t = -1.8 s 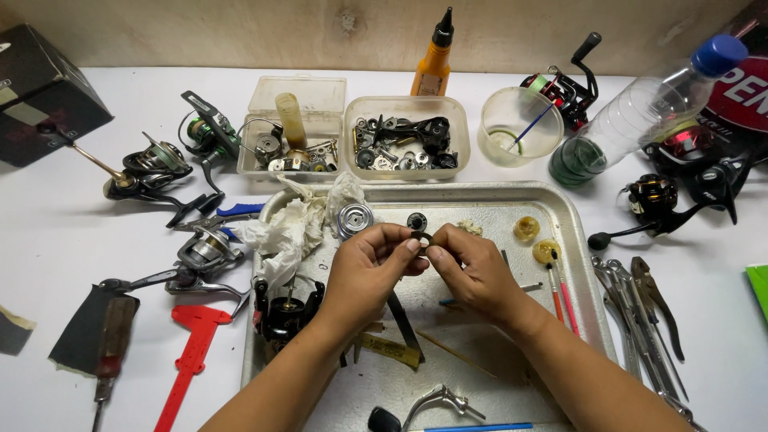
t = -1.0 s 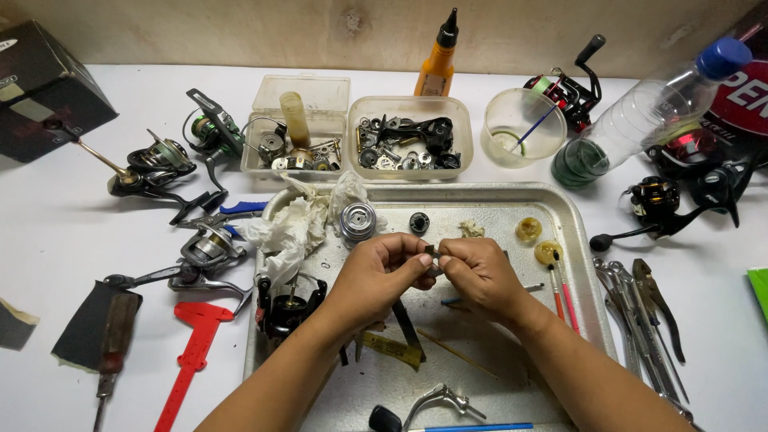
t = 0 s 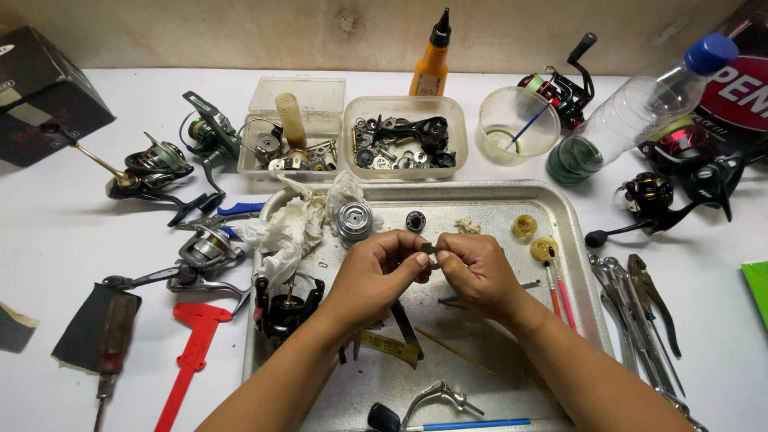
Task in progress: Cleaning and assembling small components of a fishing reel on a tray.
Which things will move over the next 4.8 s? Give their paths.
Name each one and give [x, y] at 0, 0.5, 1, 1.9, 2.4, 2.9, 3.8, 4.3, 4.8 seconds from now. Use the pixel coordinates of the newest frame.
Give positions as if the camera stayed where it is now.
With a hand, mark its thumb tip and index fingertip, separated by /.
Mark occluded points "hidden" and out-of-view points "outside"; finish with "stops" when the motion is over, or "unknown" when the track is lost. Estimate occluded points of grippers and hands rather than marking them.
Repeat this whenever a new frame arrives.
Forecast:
right hand: [439, 247]/[446, 272] [442, 246]/[450, 271] [434, 249]/[446, 279] [438, 251]/[455, 280] stops

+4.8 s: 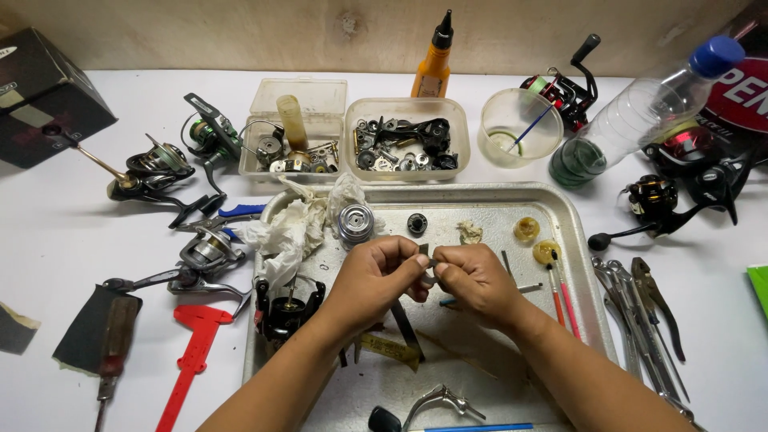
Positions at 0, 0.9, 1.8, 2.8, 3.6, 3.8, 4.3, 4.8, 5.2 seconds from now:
dark metal washer: [433, 268] [438, 262] [435, 265] [432, 257] [432, 262] [431, 262] [431, 261] [432, 262] [432, 252]
left hand: [428, 260]/[431, 265] [432, 267]/[434, 255] [430, 262]/[433, 262] [424, 259]/[426, 250] [426, 258]/[428, 255] [424, 258]/[428, 254] [423, 256]/[428, 256] [426, 259]/[430, 253] [430, 259]/[433, 242]
right hand: [439, 261]/[454, 288] [444, 255]/[456, 281] [439, 260]/[453, 286] [441, 247]/[444, 274] [435, 255]/[449, 282] [436, 254]/[449, 282] [436, 256]/[447, 284] [436, 255]/[446, 283] [441, 246]/[445, 276]

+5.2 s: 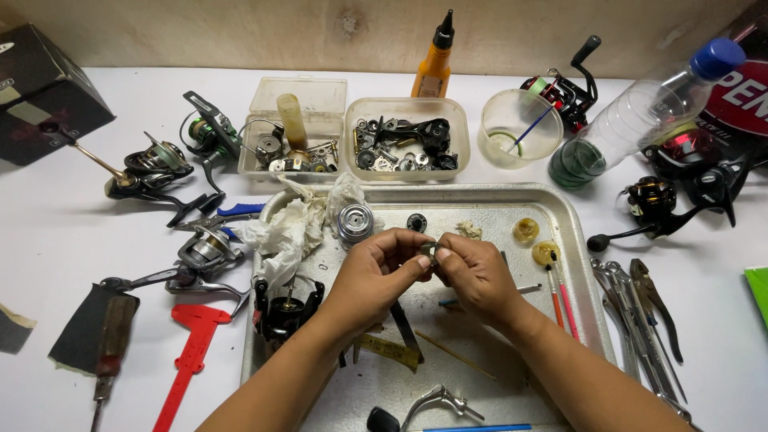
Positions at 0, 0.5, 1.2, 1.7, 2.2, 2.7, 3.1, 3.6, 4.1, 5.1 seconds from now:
left hand: [431, 260]/[434, 242] [422, 249]/[428, 243] [420, 249]/[429, 233] [419, 244]/[428, 243] [419, 244]/[428, 240] [421, 252]/[429, 240] [426, 255]/[432, 241] [420, 250]/[424, 240] stops
right hand: [442, 246]/[446, 276] [435, 249]/[430, 279] [435, 246]/[430, 276] [428, 254]/[427, 284] [429, 255]/[428, 288] [431, 253]/[430, 288] [435, 253]/[438, 287] [440, 236]/[435, 256] [431, 248]/[432, 268] [434, 245]/[443, 276]

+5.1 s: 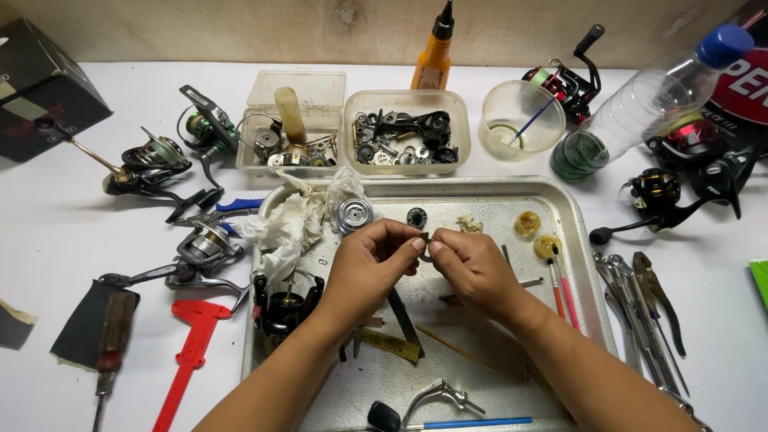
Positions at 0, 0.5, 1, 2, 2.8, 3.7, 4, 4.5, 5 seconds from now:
dark metal washer: [428, 248] [428, 246] [428, 249] [429, 249] [429, 250] [430, 248] [431, 245] [430, 250] [441, 236]

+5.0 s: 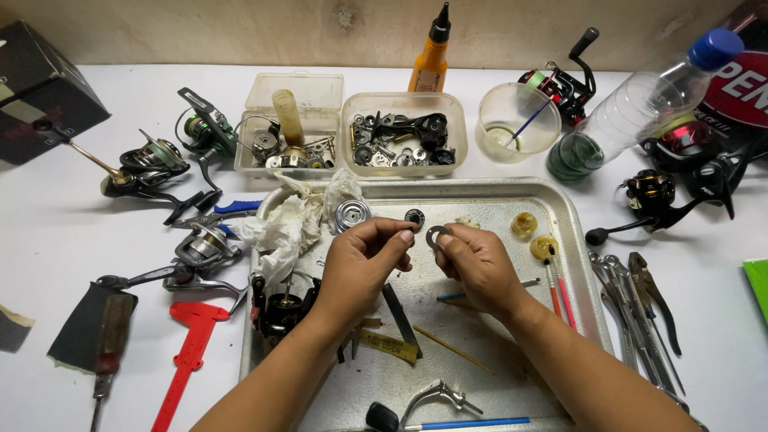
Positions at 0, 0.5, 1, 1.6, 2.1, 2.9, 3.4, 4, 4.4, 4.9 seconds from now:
dark metal washer: [438, 238] [430, 252] [428, 248] [428, 254] [426, 249] [429, 252] [427, 247] stops
small dark sandpaper piece: [412, 229] [425, 242] stops
left hand: [408, 234]/[413, 226] [422, 247]/[425, 241] [421, 250]/[423, 251] [419, 249]/[424, 251] [419, 246]/[422, 244] [426, 255]/[429, 245] [420, 250]/[425, 235] stops
right hand: [442, 232]/[440, 267] [430, 248]/[441, 277] [433, 240]/[433, 267] [432, 248]/[441, 278] [432, 245]/[438, 273] stops

